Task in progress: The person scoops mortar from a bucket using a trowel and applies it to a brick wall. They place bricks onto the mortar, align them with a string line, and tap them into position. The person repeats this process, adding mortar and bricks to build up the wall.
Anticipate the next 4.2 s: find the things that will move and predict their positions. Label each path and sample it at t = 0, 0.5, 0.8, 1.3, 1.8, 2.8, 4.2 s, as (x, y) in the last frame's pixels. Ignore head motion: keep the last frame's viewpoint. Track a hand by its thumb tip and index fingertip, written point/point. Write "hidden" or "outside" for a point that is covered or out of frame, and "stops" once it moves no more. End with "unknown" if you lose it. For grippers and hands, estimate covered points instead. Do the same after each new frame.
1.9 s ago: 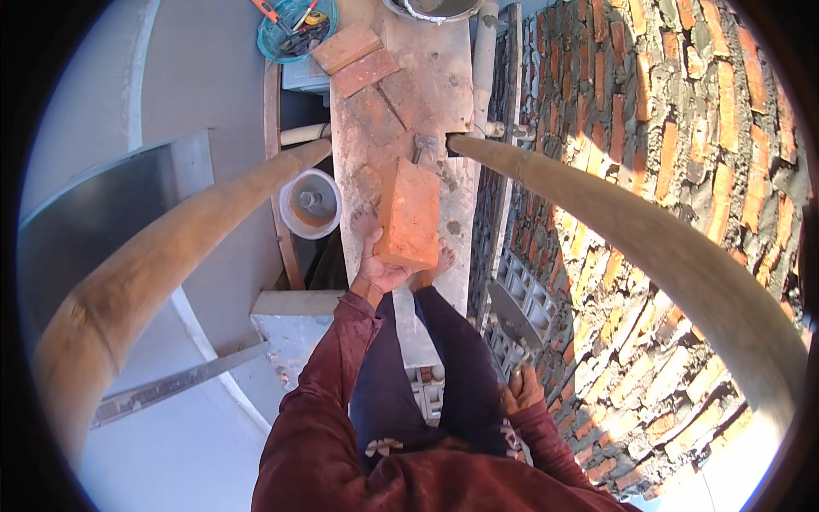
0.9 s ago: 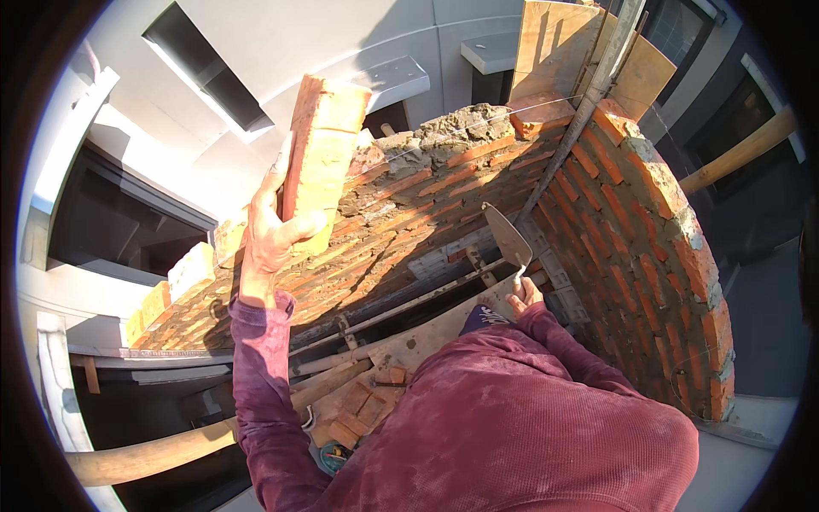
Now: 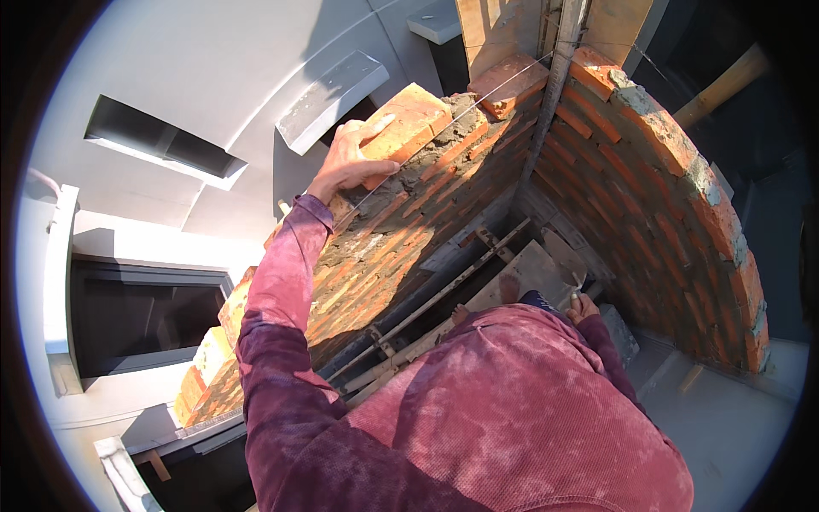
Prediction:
steel trowel with wooden handle: (567, 261) (554, 218) (489, 81) (394, 90) (394, 95) (363, 94) (401, 95)
orange clay brick: (404, 125) (411, 125) (402, 132) (401, 142) (402, 143) (393, 143) (405, 136)
left hand: (394, 170)/(384, 122) (402, 173)/(392, 122) (381, 148)/(372, 114) (380, 154)/(367, 133) (384, 151)/(365, 129) (370, 160)/(356, 153) (375, 158)/(362, 148)
right hand: (567, 312)/(575, 296) (553, 285)/(564, 271) (526, 190)/(532, 150) (440, 123)/(444, 105) (430, 133)/(437, 117) (395, 143)/(398, 120) (425, 125)/(426, 103)

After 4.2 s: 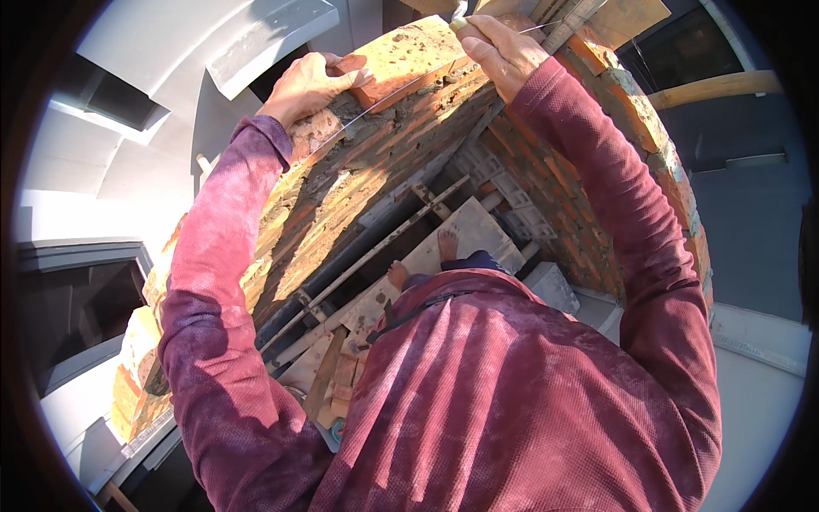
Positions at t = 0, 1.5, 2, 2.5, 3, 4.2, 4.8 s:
steel trowel with wooden handle: (442, 8) (425, 15) (394, 25) (414, 26) (423, 28) (428, 117) (341, 176)
orange clay brick: (403, 60) (398, 67) (395, 70) (393, 70) (399, 70) (432, 64) (448, 60)
left hand: (367, 77)/(342, 69) (362, 76)/(335, 72) (371, 75)/(338, 69) (369, 77)/(339, 68) (365, 76)/(335, 67) (368, 81)/(387, 62) (385, 70)/(402, 53)
right hand: (465, 44)/(461, 25) (475, 39)/(470, 35) (435, 64)/(437, 59) (450, 53)/(446, 45) (464, 61)/(460, 51) (364, 163)/(373, 156) (299, 247)/(302, 234)

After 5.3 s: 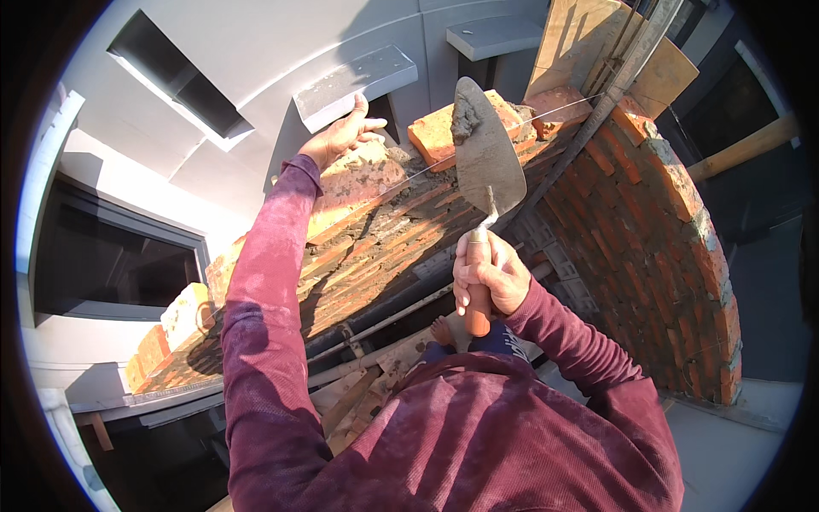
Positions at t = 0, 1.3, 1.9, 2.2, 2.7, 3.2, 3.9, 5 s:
steel trowel with wooden handle: (486, 160) (436, 108) (402, 114) (416, 93) (459, 117) (411, 110) (425, 119) (475, 100)
left hand: (359, 96)/(382, 128) (489, 162)/(479, 136) (484, 161)/(479, 134) (486, 180)/(484, 146) (476, 304)/(478, 277) (437, 326)/(434, 310) (420, 330)/(419, 321) (439, 166)/(434, 149)
right hand: (466, 272)/(462, 256) (474, 106)/(490, 98) (466, 94)/(465, 95) (499, 71)/(488, 68) (560, 133)/(518, 100) (457, 184)/(468, 183) (460, 214)/(463, 184) (514, 156)/(512, 139)

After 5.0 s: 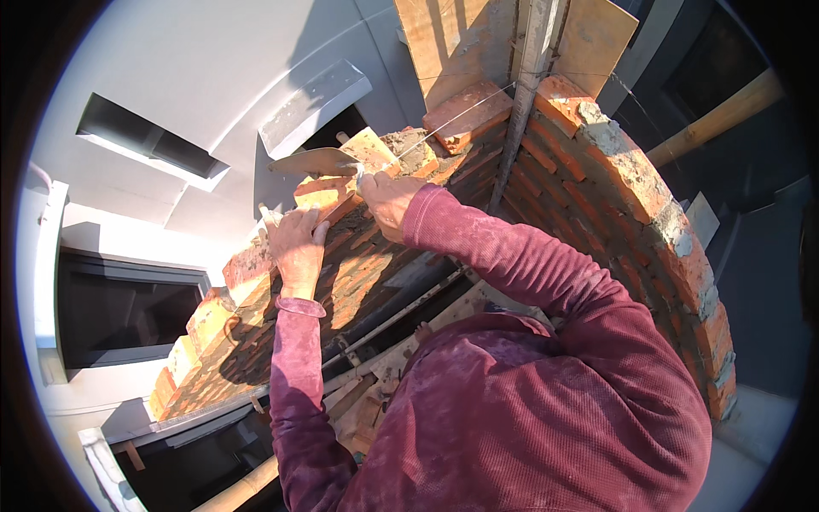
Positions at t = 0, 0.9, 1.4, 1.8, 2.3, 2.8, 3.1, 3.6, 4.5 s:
steel trowel with wooden handle: (325, 163) (391, 265) (452, 172) (313, 273) (294, 317) (231, 341) (227, 373) (305, 354) (297, 449)
left hand: (325, 225)/(315, 212) (444, 436)/(436, 428) (445, 427)/(441, 425) (422, 432)/(420, 429) (468, 445)/(460, 442) (403, 457)/(402, 453) (417, 459)/(419, 456) (394, 507)/(400, 509) outside
right hand: (380, 205)/(376, 188) (449, 281)/(449, 267) (496, 201)/(492, 182) (363, 268)/(358, 251) (341, 325)/(328, 303) (271, 361)/(267, 339) (264, 383)/(257, 372) (330, 356)/(326, 351) (327, 448)/(323, 445)

